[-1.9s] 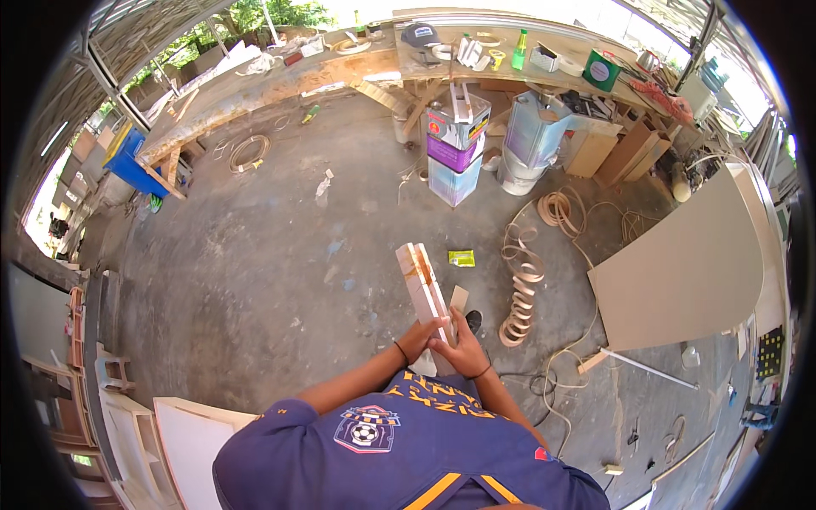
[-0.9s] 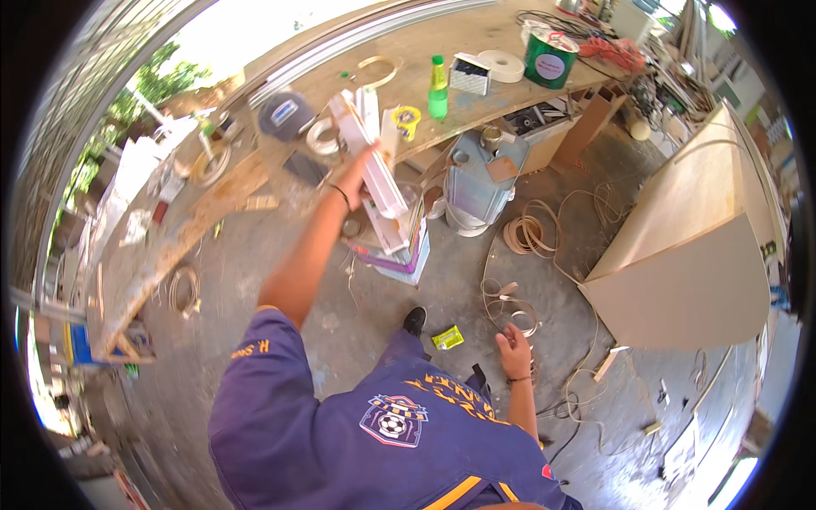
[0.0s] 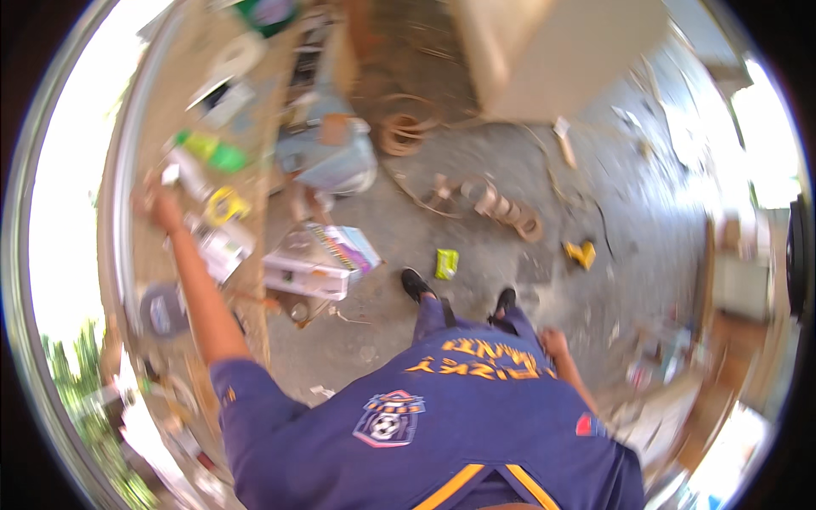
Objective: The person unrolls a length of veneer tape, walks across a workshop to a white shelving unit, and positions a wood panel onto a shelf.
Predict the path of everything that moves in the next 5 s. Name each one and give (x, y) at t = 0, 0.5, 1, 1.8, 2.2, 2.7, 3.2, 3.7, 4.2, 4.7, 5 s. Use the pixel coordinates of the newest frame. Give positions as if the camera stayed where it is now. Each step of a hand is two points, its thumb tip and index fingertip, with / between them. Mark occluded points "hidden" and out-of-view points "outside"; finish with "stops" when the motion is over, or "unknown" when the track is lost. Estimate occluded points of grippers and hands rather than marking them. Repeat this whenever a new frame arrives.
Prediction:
roll of tan veneer tape: (525, 226) (525, 226) (525, 226) (528, 224) (539, 275) (684, 287) (702, 271) (709, 280) (703, 267) (716, 238) (704, 218)
left hand: (156, 175)/(135, 191) (449, 323)/(423, 313) (527, 335)/(503, 318) (513, 338)/(484, 329) (522, 326)/(498, 317) (660, 247)/(649, 248) (645, 224)/(653, 244) (677, 232)/(662, 229) (666, 226)/(656, 225) (664, 171)/(656, 189) (639, 141)/(643, 166)
right hand: (540, 334)/(541, 331) (557, 318)/(557, 316) (560, 275)/(559, 272) (521, 254)/(519, 245) (528, 283)/(531, 278) (661, 274)/(660, 259) (683, 283)/(678, 278) (676, 272)/(669, 262) (654, 259)/(647, 258) (676, 254)/(680, 233) (677, 240)/(677, 221)

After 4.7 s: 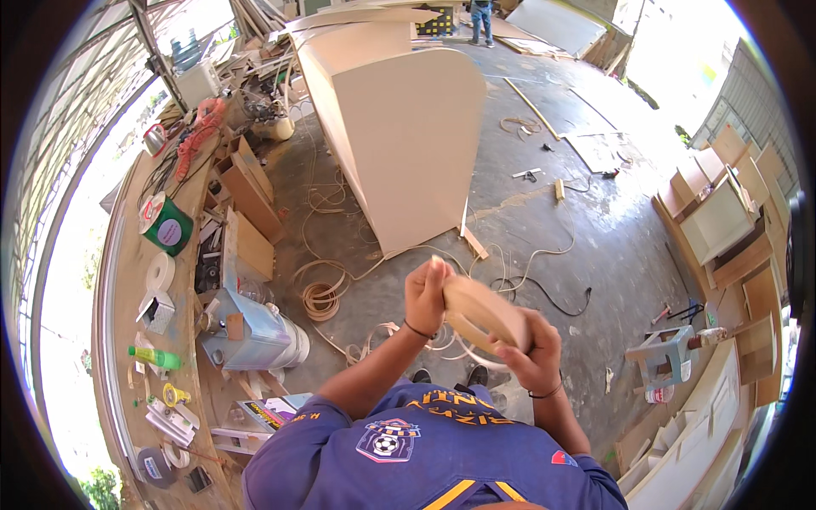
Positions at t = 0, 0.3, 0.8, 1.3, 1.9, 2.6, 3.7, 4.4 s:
roll of tan veneer tape: (485, 321) (470, 305) (483, 343) (484, 276) (493, 301) (521, 331) (638, 299) (644, 280)
left hand: (443, 266)/(456, 285) (410, 252)/(433, 272) (488, 314)/(482, 305) (422, 241)/(455, 263) (437, 250)/(461, 267) (492, 291)/(504, 288) (597, 263)/(608, 286) (627, 220)/(624, 241)
right hand: (495, 346)/(503, 315) (496, 328)/(494, 304) (488, 346)/(496, 340) (481, 328)/(490, 301) (511, 324)/(528, 280) (525, 343)/(527, 327) (624, 328)/(625, 317) (643, 319)/(658, 295)

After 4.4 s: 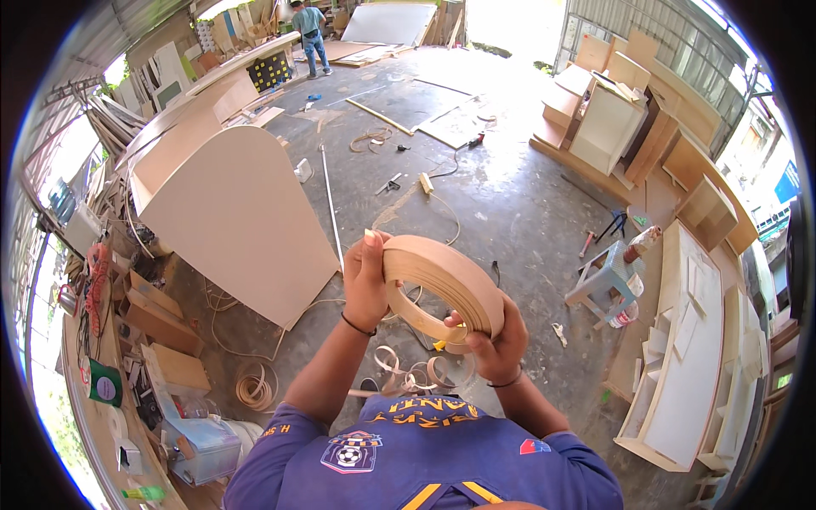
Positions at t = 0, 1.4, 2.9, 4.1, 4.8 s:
roll of tan veneer tape: (440, 289) (613, 239) (434, 299) (434, 351) (425, 286)
left hand: (375, 238)/(402, 253) (287, 83)/(283, 86) (366, 267)/(395, 280) (427, 320)/(414, 309) (364, 285)/(392, 297)
right hand: (466, 330)/(481, 290) (648, 257)/(641, 249) (488, 313)/(485, 266) (450, 332)/(438, 325) (463, 296)/(469, 262)

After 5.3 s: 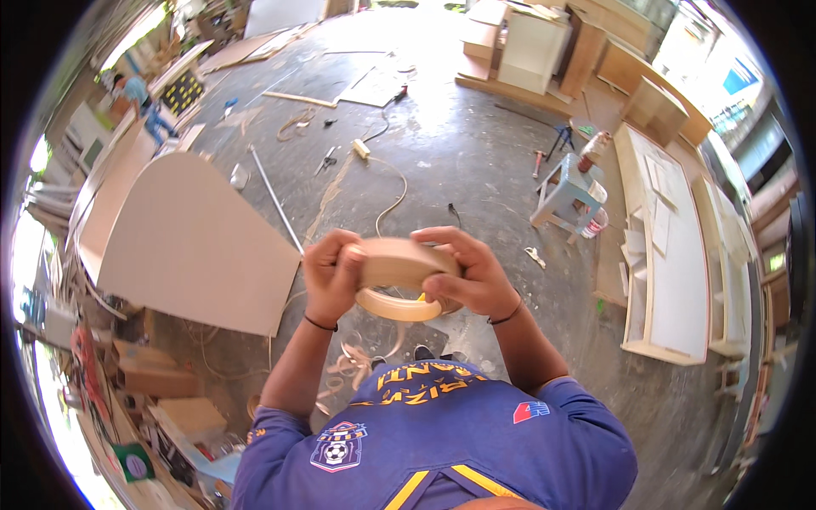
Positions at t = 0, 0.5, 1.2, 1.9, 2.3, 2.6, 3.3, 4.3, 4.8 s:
roll of tan veneer tape: (402, 277) (407, 300) (347, 289) (343, 262) (317, 278) (309, 255) (353, 258) (357, 271) (292, 246)
left hand: (358, 248)/(359, 241) (367, 256)/(380, 250) (298, 255)/(320, 257) (291, 244)/(327, 251) (270, 255)/(280, 234) (227, 218)/(260, 216) (300, 203)/(329, 197) (306, 226)/(332, 233) (219, 198)/(260, 214)
right hand: (429, 286)/(419, 236) (443, 299)/(442, 268) (384, 303)/(396, 253) (386, 303)/(411, 247) (394, 301)/(410, 243) (392, 313)/(426, 251) (416, 292)/(433, 228) (414, 285)/(410, 235) (369, 285)/(371, 229)

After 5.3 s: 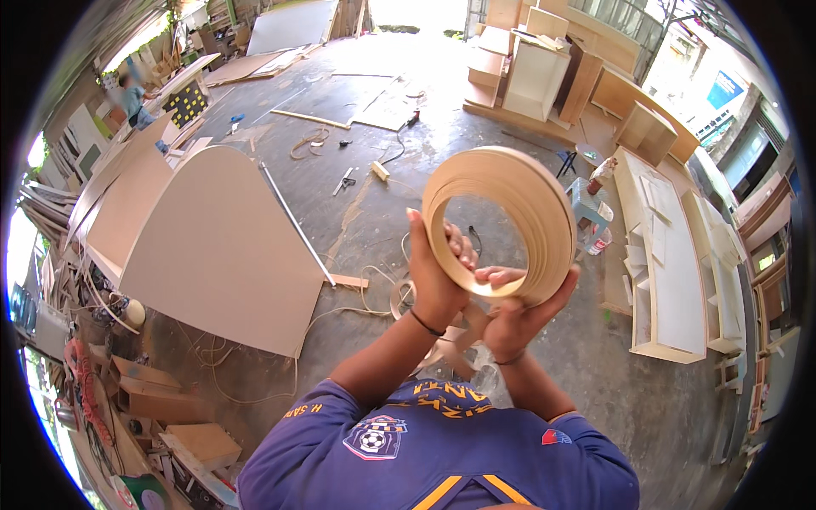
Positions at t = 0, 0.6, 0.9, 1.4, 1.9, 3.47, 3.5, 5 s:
roll of tan veneer tape: (497, 226) (571, 211) (622, 218) (636, 215) (600, 208) (547, 299) (548, 297) (533, 310)
left hand: (406, 212)/(447, 231) (422, 299)/(424, 283) (390, 327)/(396, 318) (379, 321)/(361, 296) (459, 329)/(449, 308) (523, 241)/(513, 253) (518, 251)/(507, 263) (565, 294)/(557, 290)
right hand: (510, 300)/(563, 250) (620, 226)/(625, 214) (660, 240)/(666, 235) (676, 243)/(675, 228) (652, 224)/(644, 209) (570, 261)/(546, 255) (573, 262)/(549, 256) (559, 290)/(566, 242)

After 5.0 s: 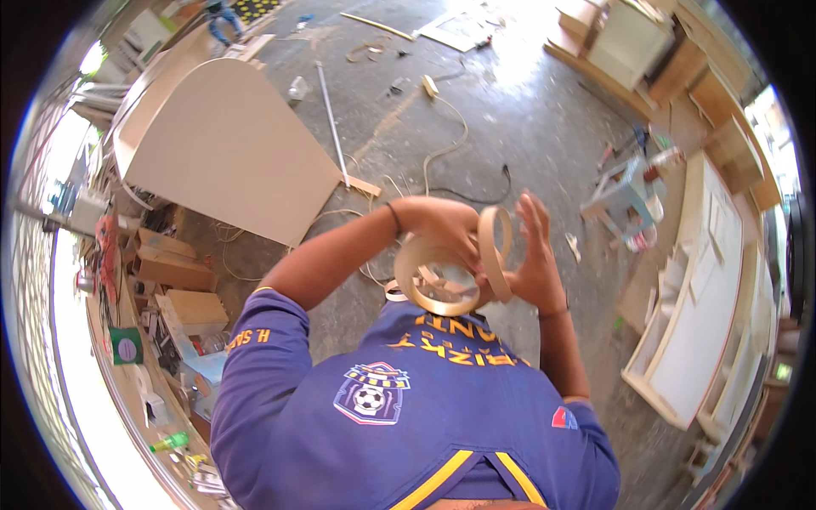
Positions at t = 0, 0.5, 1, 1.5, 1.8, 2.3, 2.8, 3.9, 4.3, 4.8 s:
roll of tan veneer tape: (437, 273) (383, 228) (328, 215) (358, 188) (429, 219) (300, 246) (293, 243) (236, 208) (249, 155) (354, 211)
left hand: (484, 271)/(489, 262) (395, 214)/(385, 203) (269, 175)/(283, 155) (300, 143)/(316, 149) (401, 175)/(389, 189) (303, 212)/(298, 220) (297, 215)/(290, 219) (236, 192)/(228, 198) (238, 151)/(232, 162) (390, 197)/(371, 175)
right hand: (485, 263)/(513, 205) (608, 205)/(608, 207) (557, 247)/(551, 241) (461, 279)/(480, 240) (442, 220)/(454, 187) (603, 197)/(599, 193) (599, 209)/(592, 211) (623, 234)/(618, 229) (522, 226)/(519, 215) (459, 207)/(462, 156)

